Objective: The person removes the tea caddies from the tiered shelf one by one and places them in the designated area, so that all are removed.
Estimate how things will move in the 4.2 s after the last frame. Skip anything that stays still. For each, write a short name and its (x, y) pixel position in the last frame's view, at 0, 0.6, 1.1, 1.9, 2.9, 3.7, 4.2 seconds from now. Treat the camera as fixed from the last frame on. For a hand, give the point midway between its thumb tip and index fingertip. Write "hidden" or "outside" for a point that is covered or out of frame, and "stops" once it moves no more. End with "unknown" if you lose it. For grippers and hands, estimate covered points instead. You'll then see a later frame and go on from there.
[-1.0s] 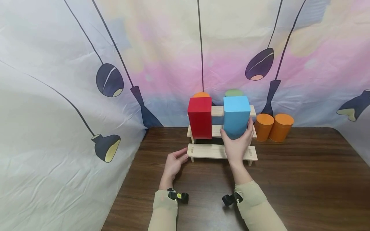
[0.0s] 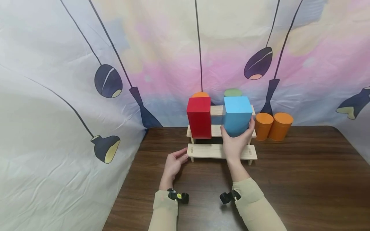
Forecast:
light blue rectangular tea caddy: (237, 117) (251, 124) (270, 132) (315, 130) (309, 127) (306, 125) (304, 125)
right hand: (233, 121) (251, 130) (271, 138) (315, 137) (309, 130) (304, 130) (303, 130)

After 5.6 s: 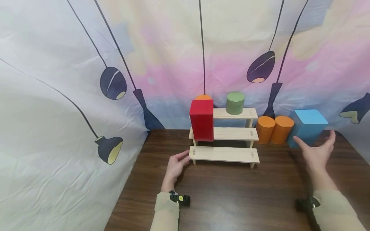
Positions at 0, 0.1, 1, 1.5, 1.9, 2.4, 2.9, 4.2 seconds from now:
red rectangular tea caddy: (202, 120) (202, 120) (202, 120) (202, 120) (202, 120) (202, 120) (203, 119) (210, 120)
right hand: (311, 134) (312, 135) (270, 133) (220, 132) (207, 128) (210, 125) (199, 123) (206, 124)

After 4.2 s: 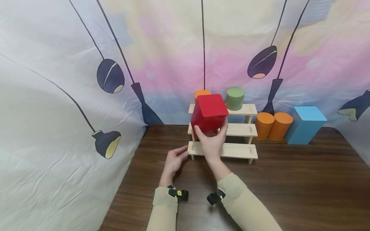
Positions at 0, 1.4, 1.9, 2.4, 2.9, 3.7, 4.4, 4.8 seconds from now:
red rectangular tea caddy: (209, 116) (346, 137) (343, 136) (338, 129) (336, 127) stops
right hand: (206, 119) (349, 145) (348, 138) (340, 132) (340, 130) (333, 130) (343, 135) (341, 135)

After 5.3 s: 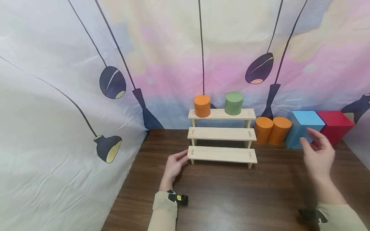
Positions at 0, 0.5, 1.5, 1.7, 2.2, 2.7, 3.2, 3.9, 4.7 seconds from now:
green round tea caddy: (234, 103) (234, 103) (234, 103) (234, 103) (233, 104) (233, 104) (233, 104) (234, 104) (264, 121)
right hand: (302, 132) (252, 126) (232, 100) (232, 99) (229, 100) (229, 100) (229, 101) (230, 100) (265, 119)

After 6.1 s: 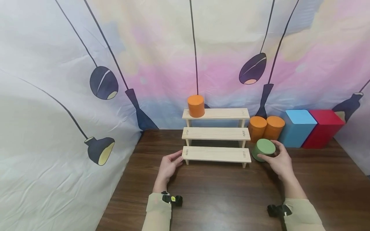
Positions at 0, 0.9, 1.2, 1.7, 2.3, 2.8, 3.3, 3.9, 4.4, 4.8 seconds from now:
right hand: (262, 148) (261, 147) (261, 148) (261, 148) (262, 149) (265, 144) (262, 131) (206, 112) (194, 104) (192, 102)

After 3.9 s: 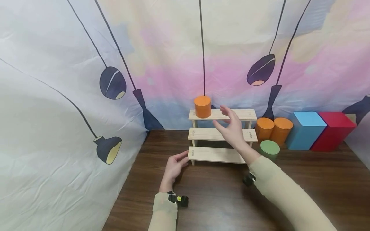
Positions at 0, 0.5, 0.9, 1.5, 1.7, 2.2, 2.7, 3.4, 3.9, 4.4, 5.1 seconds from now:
short orange round tea caddy: (203, 107) (203, 107) (203, 106) (203, 107) (203, 107) (203, 107) (206, 108) (221, 123) (236, 144) (266, 149) (299, 151)
right hand: (213, 113) (201, 105) (198, 103) (198, 103) (198, 104) (198, 104) (202, 107) (220, 119) (234, 140) (264, 144) (298, 148)

